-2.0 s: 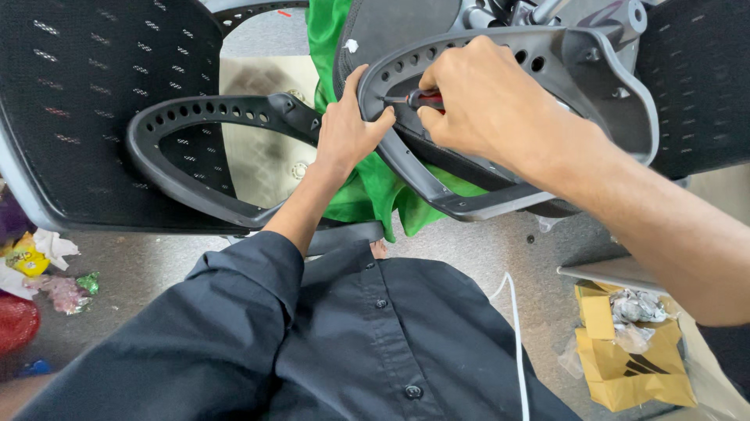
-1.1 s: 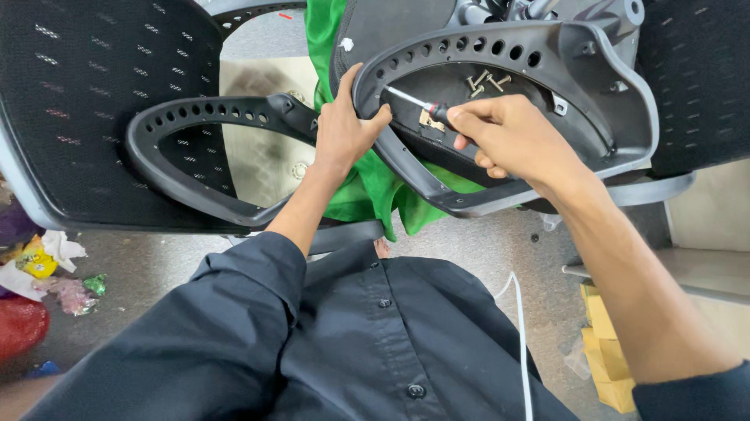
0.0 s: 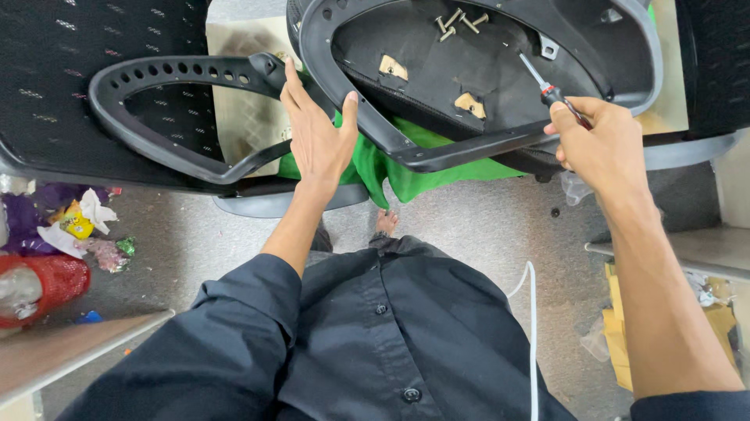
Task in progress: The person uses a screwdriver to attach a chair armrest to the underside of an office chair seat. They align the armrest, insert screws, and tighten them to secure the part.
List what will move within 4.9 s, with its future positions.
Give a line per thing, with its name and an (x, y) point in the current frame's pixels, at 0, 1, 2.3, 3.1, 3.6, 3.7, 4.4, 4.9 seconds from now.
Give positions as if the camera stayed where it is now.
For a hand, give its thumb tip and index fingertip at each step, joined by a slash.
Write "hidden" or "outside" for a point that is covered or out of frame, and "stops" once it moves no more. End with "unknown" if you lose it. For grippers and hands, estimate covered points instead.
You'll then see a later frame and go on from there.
red and black screwdriver: (552, 96) (534, 108) (463, 155) (557, 120) (570, 109) (571, 110) (569, 119) (565, 66)
black perforated loop armrest: (475, 64) (475, 64) (475, 64) (475, 64) (475, 64) (475, 64) (475, 64) (459, 54)
small screw: (521, 55) (488, 57) (410, 93) (477, 77) (490, 72) (489, 72) (489, 71) (473, 34)
left hand: (354, 98)/(284, 61) (385, 96)/(359, 50) (394, 90)/(409, 91) (455, 69)/(464, 58) (474, 69)/(482, 65) (474, 70)/(482, 66) (478, 71)/(488, 54) (385, 12)/(394, 23)
right hand: (556, 107)/(550, 114) (546, 125)/(533, 118) (465, 180)/(468, 154) (575, 141)/(571, 114) (593, 128)/(584, 103) (592, 126)/(584, 103) (600, 126)/(572, 119) (584, 87)/(592, 67)

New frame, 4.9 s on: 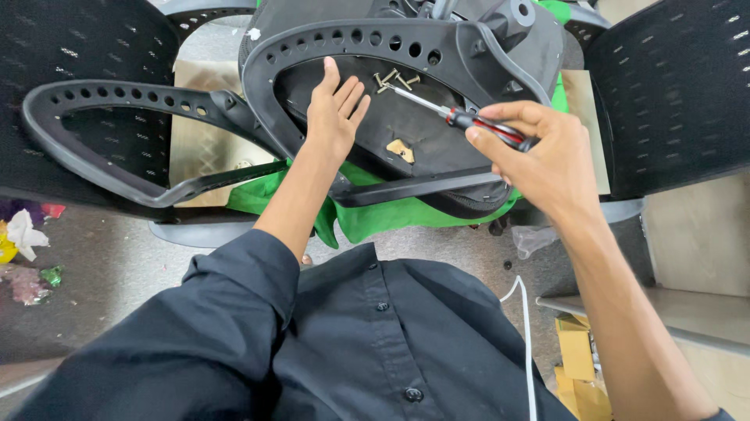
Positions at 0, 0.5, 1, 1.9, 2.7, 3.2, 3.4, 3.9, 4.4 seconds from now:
red and black screwdriver: (461, 118) (406, 52) (384, 45) (374, 37) (363, 0) stops
small screw: (383, 84) (358, 46) (335, 48) stops
left hand: (326, 63)/(340, 76) (320, 59)/(348, 52) (327, 60)/(352, 54) (331, 51)/(355, 51) stops
right hand: (474, 137)/(484, 122) (413, 57)/(425, 35) (392, 53)/(402, 25) (380, 35)/(399, 28) (340, 1)/outside (358, 8)/outside (354, 1)/outside outside outside

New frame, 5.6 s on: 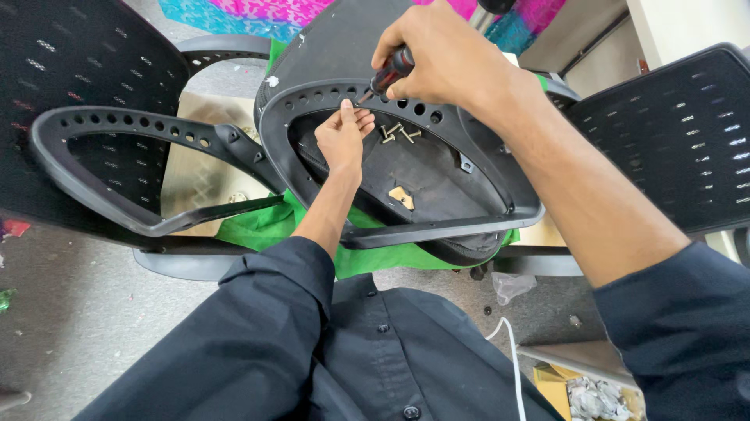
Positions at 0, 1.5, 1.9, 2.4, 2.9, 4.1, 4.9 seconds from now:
right hand: (396, 95)/(386, 61) (383, 69)/(396, 50) (386, 72)/(391, 51) (398, 88)/(390, 54) (389, 53)/(403, 62) (394, 79)/(384, 43) (385, 78)/(384, 39)

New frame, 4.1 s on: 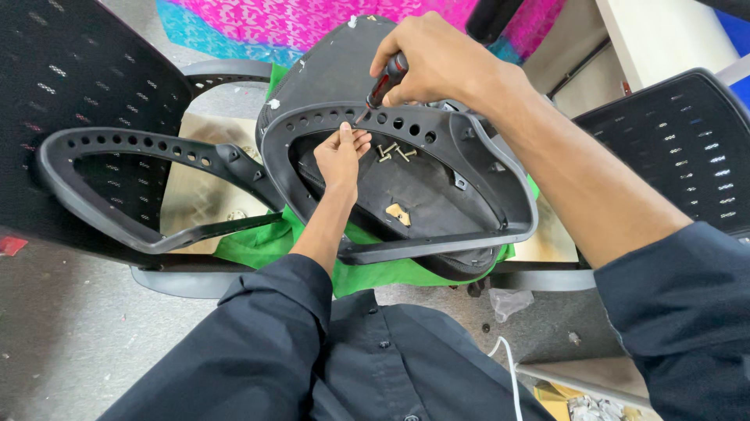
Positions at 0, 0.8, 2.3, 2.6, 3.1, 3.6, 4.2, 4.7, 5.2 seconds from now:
right hand: (390, 103)/(381, 70) (382, 102)/(381, 66) (377, 89)/(387, 85) (381, 85)/(399, 91) (382, 99)/(380, 79) (385, 94)/(389, 65) (374, 87)/(379, 87) (393, 103)/(369, 83) (383, 94)/(396, 94)

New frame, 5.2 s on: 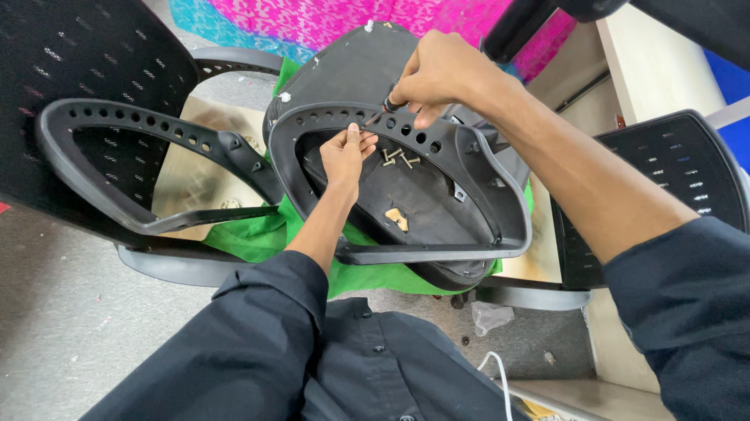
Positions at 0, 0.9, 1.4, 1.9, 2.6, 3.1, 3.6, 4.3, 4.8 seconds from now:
right hand: (399, 99)/(410, 101) (397, 97)/(406, 81) (390, 91)/(389, 76) (389, 96)/(402, 70) (400, 73)/(412, 89) (404, 101)/(397, 77) (389, 80)/(408, 95) (398, 96)/(401, 85) (409, 103)/(395, 73)

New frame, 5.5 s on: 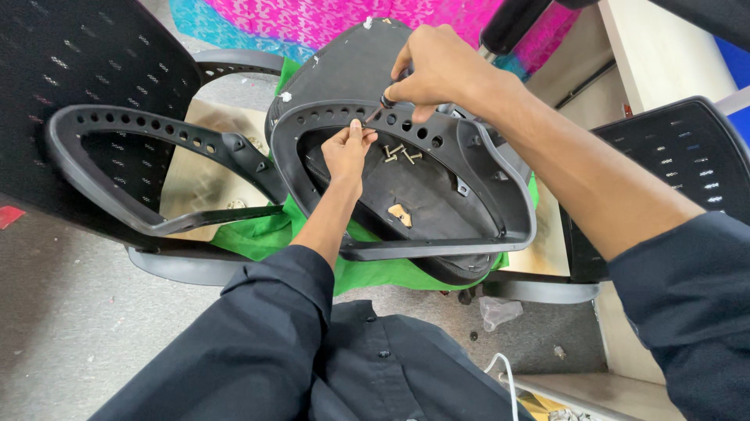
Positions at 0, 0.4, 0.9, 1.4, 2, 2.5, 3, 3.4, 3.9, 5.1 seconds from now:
right hand: (396, 93)/(404, 78) (393, 102)/(387, 88) (383, 94)/(391, 66) (395, 77)/(403, 87) (402, 100)/(388, 76) (393, 82)/(407, 95) (410, 103)/(392, 82) (405, 103)/(407, 95) (407, 105)/(391, 82) (410, 96)/(392, 90)

